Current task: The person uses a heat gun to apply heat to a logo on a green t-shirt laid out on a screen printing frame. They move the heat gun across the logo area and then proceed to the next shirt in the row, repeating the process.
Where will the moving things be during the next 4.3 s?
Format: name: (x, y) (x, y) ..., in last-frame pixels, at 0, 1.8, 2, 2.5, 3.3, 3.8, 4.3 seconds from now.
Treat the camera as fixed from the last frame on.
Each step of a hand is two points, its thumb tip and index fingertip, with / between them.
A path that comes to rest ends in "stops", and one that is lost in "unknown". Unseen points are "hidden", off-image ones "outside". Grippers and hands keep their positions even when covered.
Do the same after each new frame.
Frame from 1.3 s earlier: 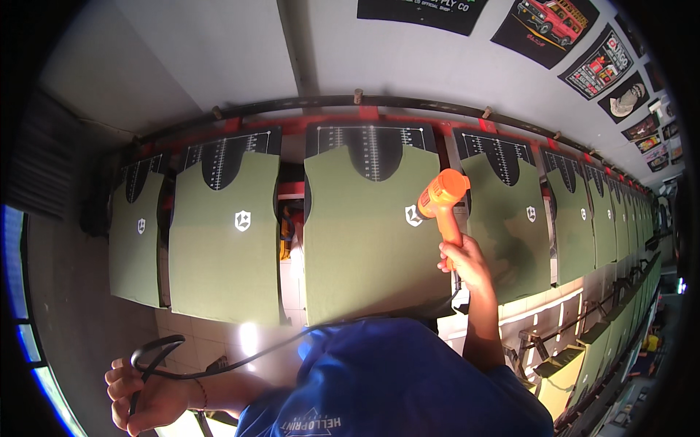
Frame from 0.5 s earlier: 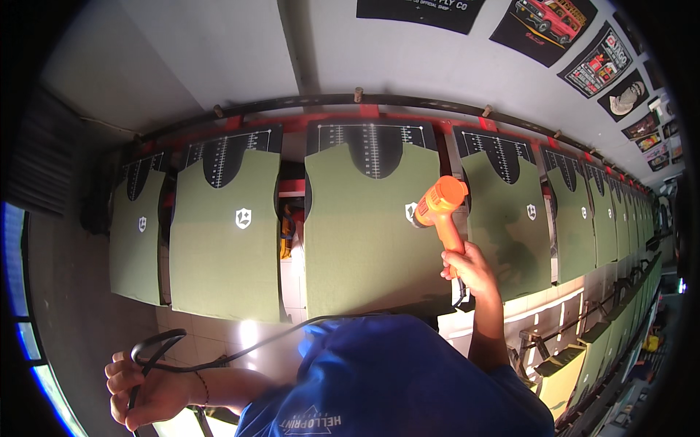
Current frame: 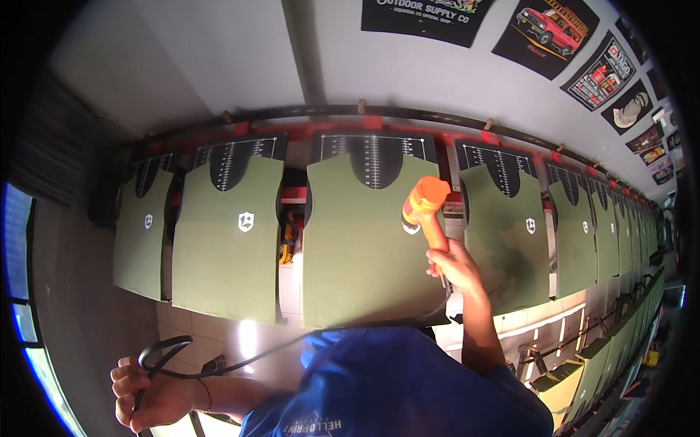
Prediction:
orange heat gun: (427, 208) (554, 213) (551, 213) (556, 211) (556, 218) (557, 224) (552, 219)
black power cord: (151, 365) (327, 304) (349, 293) (360, 290) stops
left hand: (123, 346)/(116, 336) (331, 292)/(340, 295) (355, 284)/(351, 286) (368, 280)/(360, 281) stops
right hand: (429, 252)/(431, 252) (555, 242)/(553, 244) (552, 242)/(550, 244) (556, 241)/(554, 243) (556, 248)/(555, 249) (559, 255)/(557, 256) (552, 252)/(551, 252)

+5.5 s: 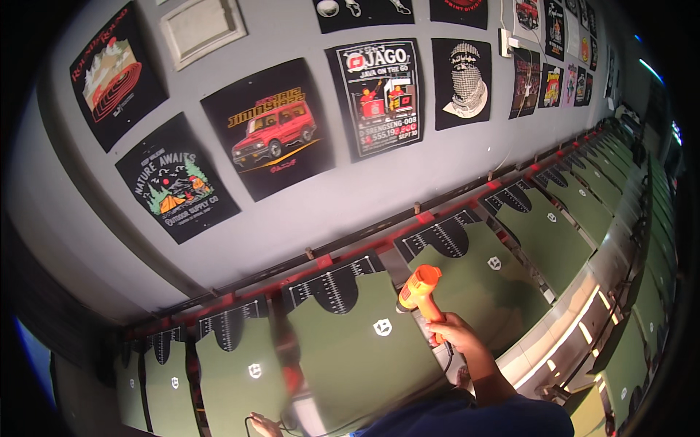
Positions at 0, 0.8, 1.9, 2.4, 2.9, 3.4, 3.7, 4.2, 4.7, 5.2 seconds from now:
orange heat gun: (422, 293) (510, 232) (505, 237) (509, 239) (510, 243) (512, 246) (505, 247) (498, 239) (513, 239) (564, 199)
black power cord: (252, 421) (358, 434) (392, 419) (390, 420) (390, 419) (395, 417) (388, 423) (383, 423) (372, 415) (469, 358)
left hand: (260, 407)/(259, 407) (359, 421)/(367, 424) (388, 402)/(385, 405) (385, 404)/(383, 406) (384, 404)/(376, 406) (387, 403)/(387, 406) (381, 409)/(371, 410) (379, 409)/(366, 407) (370, 404)/(377, 407) (469, 343)/(474, 350)
right hand: (426, 326)/(429, 327) (520, 257)/(519, 260) (517, 260)/(517, 263) (519, 263)/(520, 266) (523, 266)/(524, 269) (526, 270)/(527, 272) (521, 271)/(521, 273) (511, 263)/(511, 265) (527, 263)/(528, 265) (571, 216)/(571, 219)

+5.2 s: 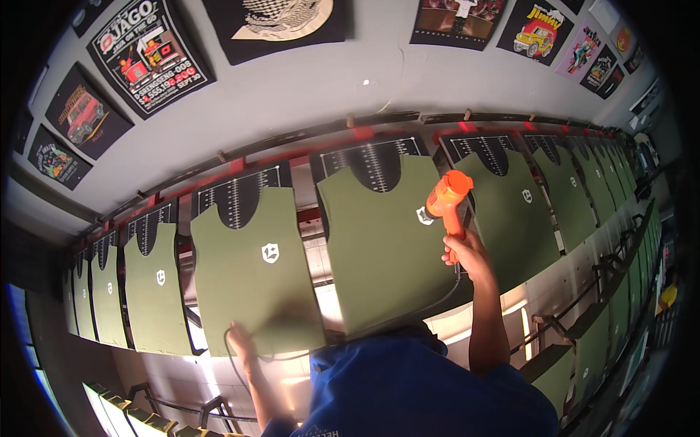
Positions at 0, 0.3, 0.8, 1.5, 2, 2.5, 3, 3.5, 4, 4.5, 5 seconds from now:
orange heat gun: (448, 200) (444, 190) (436, 191) (447, 191) (452, 196) (456, 202) (446, 204) (437, 198) (449, 192) (546, 187) (551, 177)
black power cord: (230, 338) (269, 342) (269, 348) (269, 345) (273, 342) (272, 342) (271, 341) (346, 311) (411, 279) (306, 325) (457, 311)
left hand: (236, 322)/(244, 331) (271, 324)/(264, 320) (271, 330)/(261, 324) (268, 327)/(261, 324) (266, 321)/(272, 325) (267, 320)/(263, 320) (276, 328)/(263, 320) (269, 314)/(267, 308) (281, 279)/(276, 275) (301, 312)/(311, 309) (445, 288)/(438, 295)
right hand: (446, 236)/(447, 239) (452, 225)/(453, 228) (447, 228)/(448, 229) (453, 228)/(454, 230) (458, 234)/(459, 236) (464, 241)/(463, 243) (454, 243)/(455, 244) (441, 237)/(443, 244) (447, 230)/(446, 237) (543, 214)/(541, 218) (557, 203)/(554, 206)

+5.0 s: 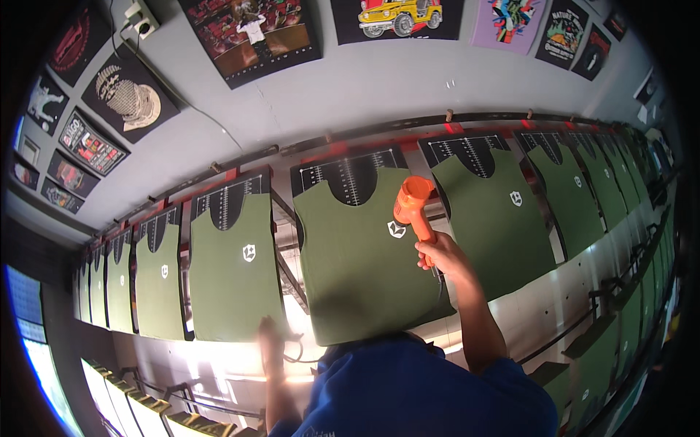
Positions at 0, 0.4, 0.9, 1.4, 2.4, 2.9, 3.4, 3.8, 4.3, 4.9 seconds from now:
orange heat gun: (413, 205) (406, 203) (409, 203) (411, 206) (408, 217) (403, 215) (403, 201) (432, 204) (542, 188) (534, 175)
black power cord: (284, 344) (291, 336) (294, 334) (294, 333) (293, 333) (294, 333) (291, 332) (285, 339) (395, 327) (424, 313)
left hand: (267, 320)/(270, 324) (271, 315)/(273, 321) (273, 314)/(276, 320) (273, 313)/(277, 320) (272, 313)/(276, 320) (273, 313)/(276, 319) (272, 313)/(275, 318) (271, 318)/(276, 323) (389, 295)/(388, 301) (409, 290)/(406, 297)
right hand: (418, 244)/(419, 247) (414, 240)/(415, 242) (414, 240)/(417, 244) (418, 244)/(421, 248) (419, 256)/(423, 259) (413, 255)/(416, 256) (407, 240)/(410, 240) (442, 244)/(443, 246) (545, 217)/(542, 220) (544, 201)/(542, 204)

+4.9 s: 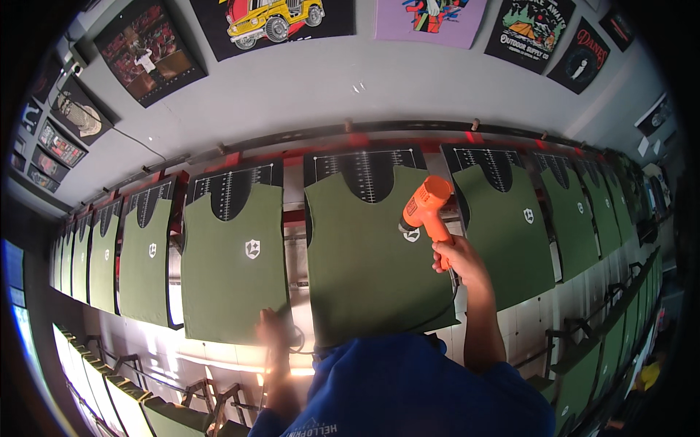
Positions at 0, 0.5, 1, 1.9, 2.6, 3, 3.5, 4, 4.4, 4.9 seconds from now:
orange heat gun: (428, 206) (432, 207) (437, 210) (436, 222) (418, 208) (460, 202) (550, 198) stops
black power cord: (284, 334) (283, 335) (281, 335) (282, 335) (281, 333) (305, 335) (387, 322) (401, 314) stops
left hand: (270, 310)/(270, 314) (269, 310)/(269, 314) (267, 310)/(269, 315) (269, 310)/(269, 314) (271, 310)/(271, 312) (291, 309)/(296, 315) (402, 309)/(398, 314) (411, 302)/(405, 307) stops
right hand: (434, 244)/(434, 247) (434, 246)/(434, 249) (436, 250)/(437, 254) (442, 263)/(441, 266) (422, 246)/(424, 249) (465, 240)/(464, 242) (551, 227)/(549, 231) stops

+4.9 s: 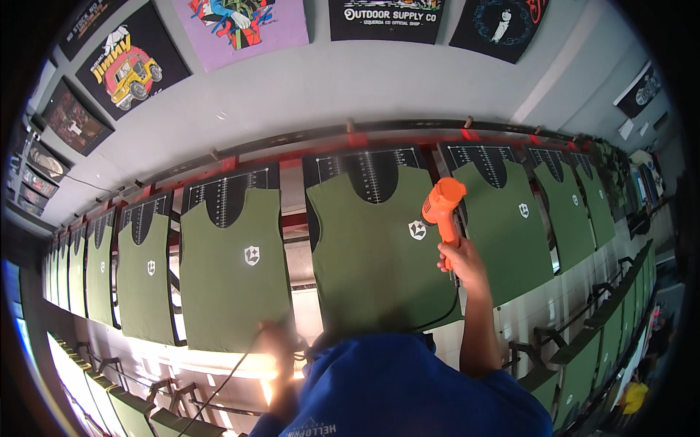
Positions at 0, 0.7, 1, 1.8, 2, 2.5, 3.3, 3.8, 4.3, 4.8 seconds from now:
orange heat gun: (444, 208) (446, 215) (447, 220) (431, 212) (445, 204) (548, 199) (546, 192) (548, 193) (548, 198) (551, 202)
black power cord: (262, 331) (262, 332) (262, 330) (259, 331) (257, 331) (357, 324) (378, 327) stops
left hand: (268, 321)/(271, 327) (268, 321)/(271, 326) (270, 320)/(272, 325) (272, 319)/(272, 323) (269, 320)/(269, 323) (364, 312)/(361, 315) (387, 316)/(381, 320) stops
right hand: (442, 244)/(441, 249) (446, 251)/(445, 257) (447, 258)/(446, 262) (436, 252)/(436, 255) (449, 243)/(448, 245) (548, 224)/(545, 228) (549, 220)/(547, 223) (551, 219)/(548, 222) (553, 225)/(551, 228) (557, 229)/(554, 231)

